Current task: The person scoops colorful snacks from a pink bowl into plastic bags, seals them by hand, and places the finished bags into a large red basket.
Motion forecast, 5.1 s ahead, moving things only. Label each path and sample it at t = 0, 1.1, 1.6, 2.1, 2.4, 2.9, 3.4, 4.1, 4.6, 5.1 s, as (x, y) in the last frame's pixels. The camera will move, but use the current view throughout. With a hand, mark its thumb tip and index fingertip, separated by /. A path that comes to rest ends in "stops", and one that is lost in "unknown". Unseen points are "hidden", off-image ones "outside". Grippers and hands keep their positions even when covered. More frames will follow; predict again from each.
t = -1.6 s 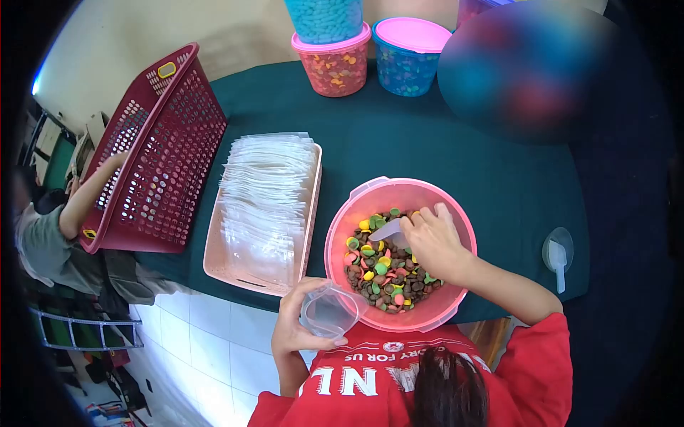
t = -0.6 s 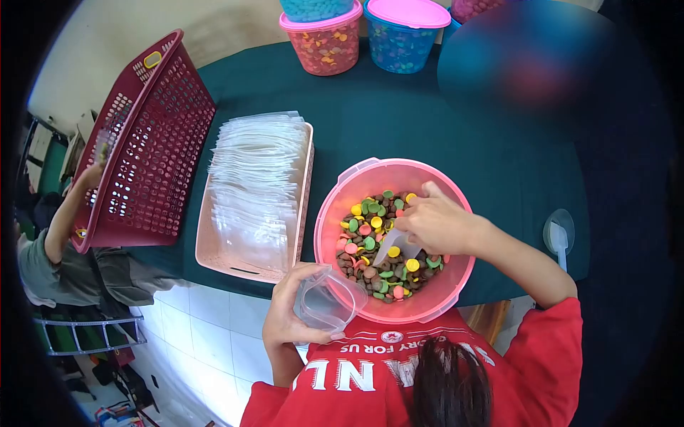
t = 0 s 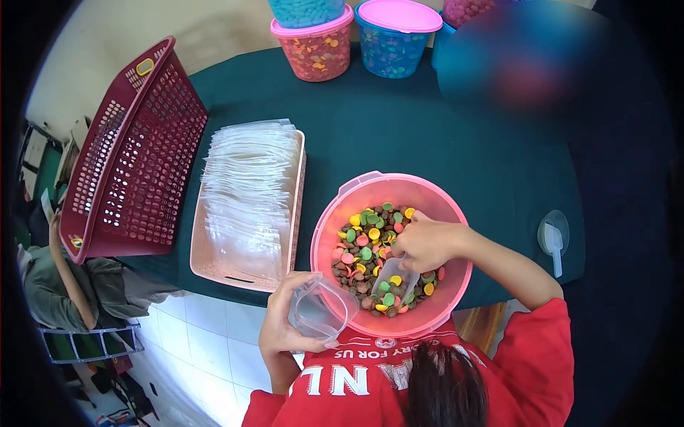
translucent plastic scoop: (395, 276) (437, 217) (458, 210) (428, 238) (417, 248) (411, 283) (455, 238) (412, 216) (421, 272) hidden
clear zip bag: (322, 309) (383, 261) (361, 254) (362, 253) (359, 252) (351, 252) (360, 246) (377, 259) (376, 244) (406, 238)
left hand: (335, 343)/(316, 278) (407, 292)/(359, 222) (392, 281)/(327, 217) (393, 279)/(329, 216) (393, 285)/(324, 218) (389, 283)/(312, 216) (389, 277)/(318, 212) (407, 284)/(353, 213) (408, 272)/(342, 198) (422, 269)/(389, 196)
right hand: (409, 267)/(409, 265) (479, 194)/(489, 196) (500, 206)/(505, 200) (423, 227)/(428, 221) (435, 243)/(439, 239) (418, 263)/(423, 261) (468, 200)/(478, 202) (447, 183)/(462, 181) (441, 269)/(443, 242) (431, 250)/(418, 200)

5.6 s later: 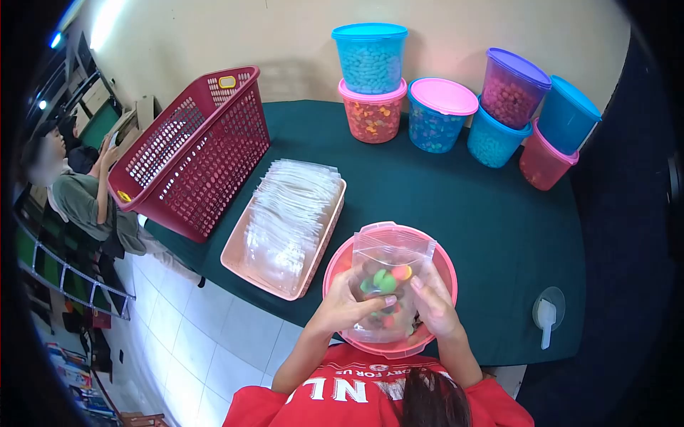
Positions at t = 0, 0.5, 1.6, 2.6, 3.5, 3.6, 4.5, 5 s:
clear zip bag: (387, 284) (384, 306) (393, 393) (220, 404) (147, 151) (151, 174) (151, 174) hidden
clear zip bag: hidden hidden hidden hidden hidden hidden (256, 230) (199, 291)
left hand: (398, 301)/(393, 268) (361, 301)/(370, 278) (377, 391)/(379, 383) (181, 406)/(187, 403) (143, 311)/(141, 303) (164, 302)/(162, 292) (192, 255)/(203, 251) (166, 240)/(229, 278)
right hand: (414, 279)/(402, 249) (413, 298)/(404, 267) (395, 382)/(392, 376) (207, 402)/(207, 400) (147, 182)/(171, 145) (191, 203)/(200, 176) (269, 258)/(273, 257) (222, 306)/(228, 303)

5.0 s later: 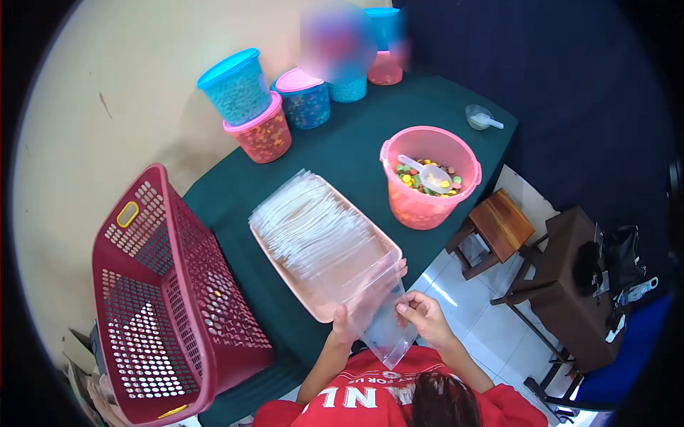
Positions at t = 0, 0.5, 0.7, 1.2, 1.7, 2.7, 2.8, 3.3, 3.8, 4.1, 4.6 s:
translucent plastic scoop: (432, 176) (432, 176) (432, 176) (432, 176) (432, 176) (432, 176) (432, 176) (433, 181) (409, 165) (407, 148) (413, 200)
clear zip bag: (383, 318) (492, 291) (504, 282) (501, 222) (453, 178) (452, 174) (463, 171) (441, 184) (433, 201) (432, 199) (425, 186)
left hand: (322, 310)/(388, 259) (463, 276)/(476, 248) (483, 267)/(489, 237) (495, 203)/(496, 190) (456, 202)/(424, 161) (427, 212)/(393, 189) (480, 184)/(421, 155) (467, 197)/(429, 168) (453, 218)/(420, 191) (442, 220)/(420, 186) (433, 187)/(407, 175)
right hand: (399, 307)/(395, 303) (490, 270)/(482, 245) (496, 262)/(498, 245) (497, 221)/(508, 215) (465, 159)/(468, 150) (475, 153)/(470, 155) (484, 162)/(482, 162) (430, 160)/(421, 159) (422, 145)/(419, 141) (406, 159)/(405, 156) (425, 178)/(424, 172)

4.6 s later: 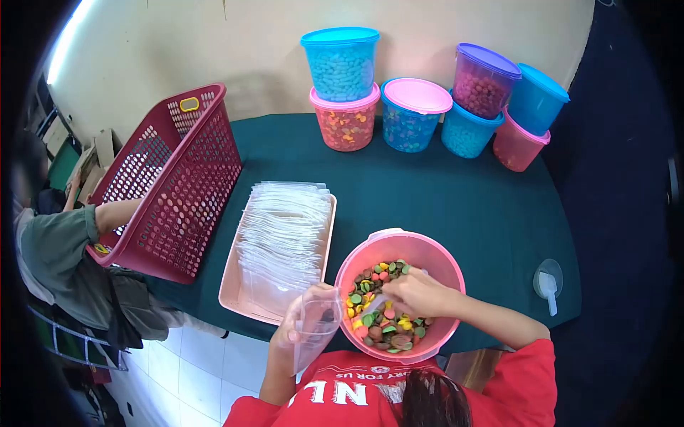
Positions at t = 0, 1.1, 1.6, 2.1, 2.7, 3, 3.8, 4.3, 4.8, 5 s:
translucent plastic scoop: (379, 302) (424, 291) (416, 274) (422, 254) (410, 292) (404, 323) (425, 283) (417, 248) (428, 251) (450, 267)
clear zip bag: (316, 326) (368, 300) (383, 295) (371, 288) (350, 283) (349, 271) (356, 272) (373, 286) (375, 284) (379, 281)
left hand: (299, 338)/(336, 294) (396, 332)/(343, 262) (403, 324)/(376, 261) (393, 311)/(366, 257) (356, 302)/(325, 252) (347, 289)/(335, 247) (357, 290)/(339, 248) (390, 304)/(365, 257) (391, 301)/(374, 262) (389, 300)/(373, 262)
right hand: (394, 303)/(399, 298) (443, 269)/(450, 273) (446, 255)/(451, 246) (448, 242)/(451, 233) (427, 289)/(428, 285) (421, 309)/(421, 304) (440, 255)/(444, 260) (438, 198)/(450, 209) (456, 203)/(467, 215) (466, 219)/(476, 231)

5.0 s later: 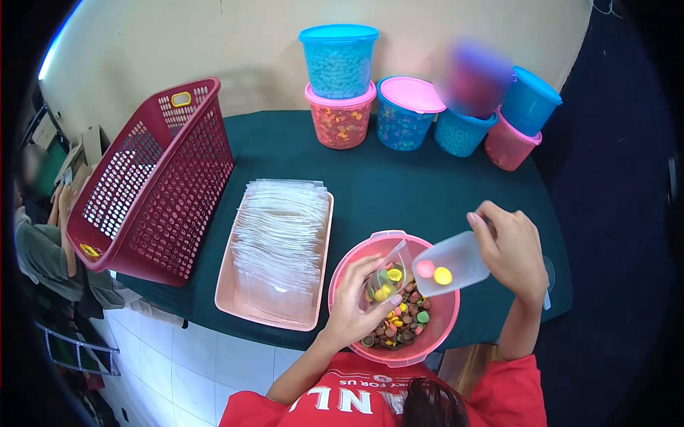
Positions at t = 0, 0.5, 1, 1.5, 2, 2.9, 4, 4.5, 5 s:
translucent plastic scoop: (451, 264) (414, 280) stops
clear zip bag: (387, 280) (410, 290) (413, 359) (371, 369) (287, 387) (228, 360) (206, 335) (119, 321) (148, 210)
left hand: (397, 298)/(381, 260) (389, 300)/(388, 263) (379, 414)/(387, 416) outside outside (129, 360)/(125, 352) (83, 302)/(81, 295) (48, 306)/(40, 292) (61, 280)/(57, 246)
right hand: (475, 217)/(483, 229) (399, 299)/(421, 250) outside outside outside (128, 357)/(127, 353) (93, 302)/(86, 294) (84, 305)/(78, 283) (131, 303)/(129, 290)

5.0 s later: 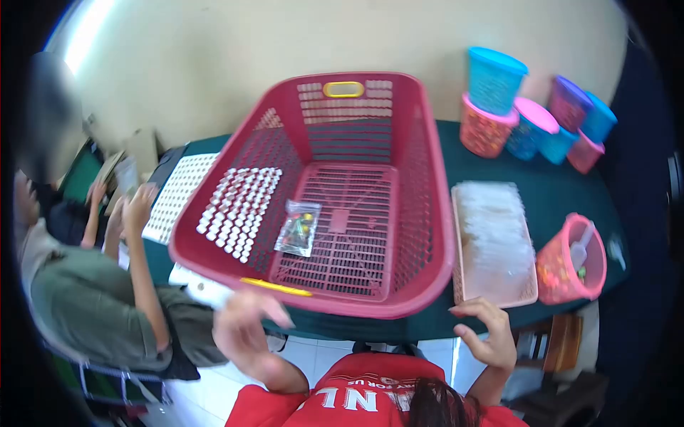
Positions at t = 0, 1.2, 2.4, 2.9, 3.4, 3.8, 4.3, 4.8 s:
clear zip bag: hidden hidden (626, 244) (617, 236) (616, 241) (607, 245) (602, 239) (603, 240)
left hand: (286, 375)/(244, 299) (489, 286)/(486, 277) (618, 270)/(624, 263) (618, 266)/(619, 264) (632, 275)/(637, 265) (600, 249)/(599, 236) (596, 239)/(595, 223) (591, 240)/(598, 229)
right hand: (457, 329)/(458, 312) (573, 370)/(575, 360) (617, 275)/(621, 260) (615, 266)/(618, 257) (622, 254)/(616, 245) (613, 256)/(610, 249) (610, 250)/(608, 245) (609, 252)/(605, 246)

